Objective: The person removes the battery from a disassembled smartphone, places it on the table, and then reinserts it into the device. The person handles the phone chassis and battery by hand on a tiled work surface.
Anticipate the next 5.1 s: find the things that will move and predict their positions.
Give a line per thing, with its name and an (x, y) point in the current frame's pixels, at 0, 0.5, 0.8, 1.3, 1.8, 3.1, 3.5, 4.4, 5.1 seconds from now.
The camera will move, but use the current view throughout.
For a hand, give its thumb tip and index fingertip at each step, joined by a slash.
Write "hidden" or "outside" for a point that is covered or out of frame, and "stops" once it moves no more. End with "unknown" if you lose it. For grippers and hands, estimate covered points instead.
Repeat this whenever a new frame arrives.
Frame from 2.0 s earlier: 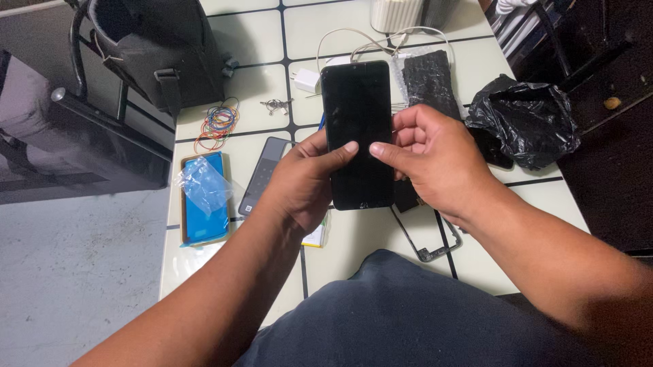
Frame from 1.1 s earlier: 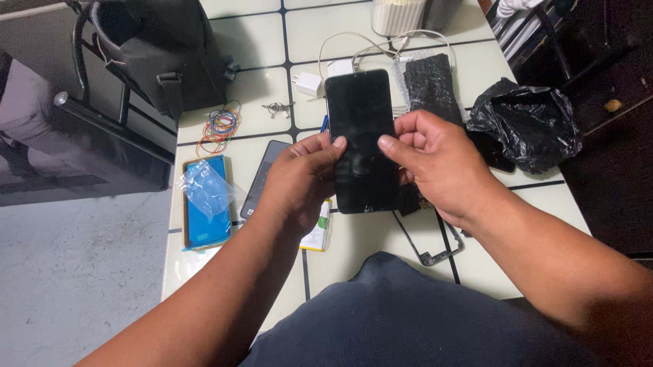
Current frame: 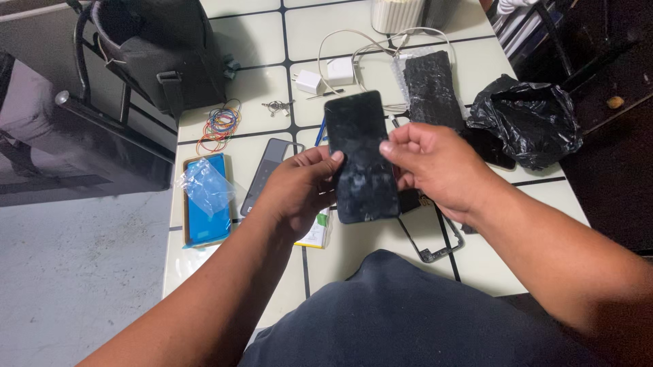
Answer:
smartphone chassis with screen: (361, 156) (353, 139) (345, 133) (339, 126) (314, 134) (251, 147) (239, 172) (293, 197) (305, 197)
yellow-edged phone battery: (314, 228) (314, 228) (314, 228) (314, 228) (314, 228) (314, 228) (314, 228) (314, 228) (345, 228)
left hand: (339, 153)/(342, 160) (331, 138)/(333, 144) (328, 130)/(330, 135) (325, 136)/(314, 129) (298, 113)/(340, 128) (244, 144)/(250, 138) (232, 171)/(240, 162) (290, 195)/(294, 185) (302, 192)/(305, 186)
right hand: (383, 147)/(377, 151) (376, 136)/(371, 120) (361, 165)/(366, 126) (370, 152)/(371, 122) (330, 217)/(328, 159) (434, 208)/(439, 199) (430, 209)/(436, 202) (362, 228)/(358, 219) (351, 220)/(350, 213)

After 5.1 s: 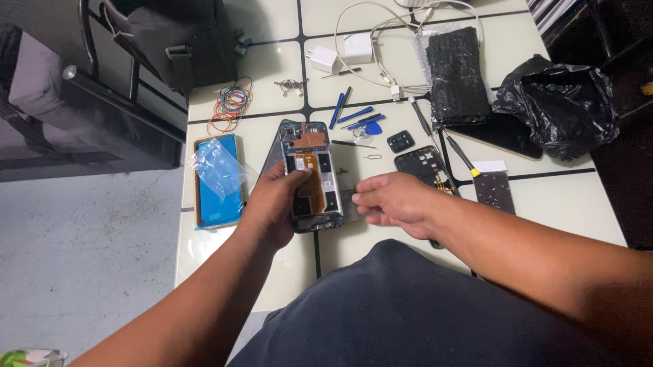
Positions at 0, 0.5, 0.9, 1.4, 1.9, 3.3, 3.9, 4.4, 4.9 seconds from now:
smartphone chassis with screen: (310, 176) (319, 129) (320, 105) (331, 115) (348, 114) (358, 119) (378, 122) (393, 136) (392, 127)
yellow-edged phone battery: (348, 204) (392, 155) (399, 97) (374, 122) (359, 132) (377, 132) (381, 136) (378, 169) (400, 139)
left hand: (307, 171)/(310, 166) (304, 128)/(317, 116) (312, 119)/(314, 89) (312, 114)/(326, 96) (315, 95)/(352, 101) (323, 105)/(346, 100) (345, 101)/(369, 99) (364, 111)/(391, 112) (360, 102)/(389, 103)
right hand: (357, 201)/(357, 194) (392, 153)/(391, 144) (412, 96)/(409, 83) (389, 116)/(388, 100) (371, 129)/(378, 108) (383, 123)/(389, 110) (396, 130)/(405, 120) (411, 149)/(421, 140) (411, 138)/(417, 129)

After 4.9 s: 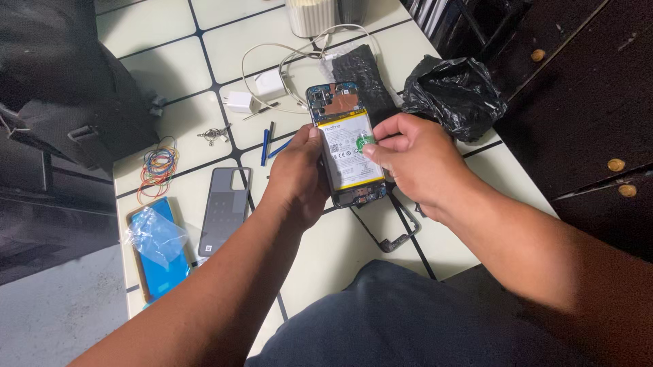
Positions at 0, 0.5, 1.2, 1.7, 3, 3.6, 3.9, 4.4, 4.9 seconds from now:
smartphone chassis with screen: (346, 144) (349, 142) (350, 141) (359, 143) (334, 154) (322, 142) (328, 142) (327, 156) (319, 159)
yellow-edged phone battery: (351, 151) (353, 149) (353, 152) (359, 158) (336, 169) (322, 160) (329, 160) (330, 171) (322, 173)
left hand: (312, 128)/(338, 124) (320, 126)/(341, 126) (353, 148)/(348, 125) (362, 156)/(351, 125) (335, 165)/(328, 140) (325, 159)/(308, 130) (331, 160)/(313, 129) (321, 155)/(318, 139) (293, 140)/(311, 148)
right hand: (365, 150)/(368, 141) (366, 154)/(378, 142) (368, 144)/(375, 142) (380, 125)/(380, 120) (358, 125)/(348, 124) (341, 117)/(339, 115) (345, 117)/(345, 116) (341, 124)/(340, 127) (331, 138)/(327, 134)

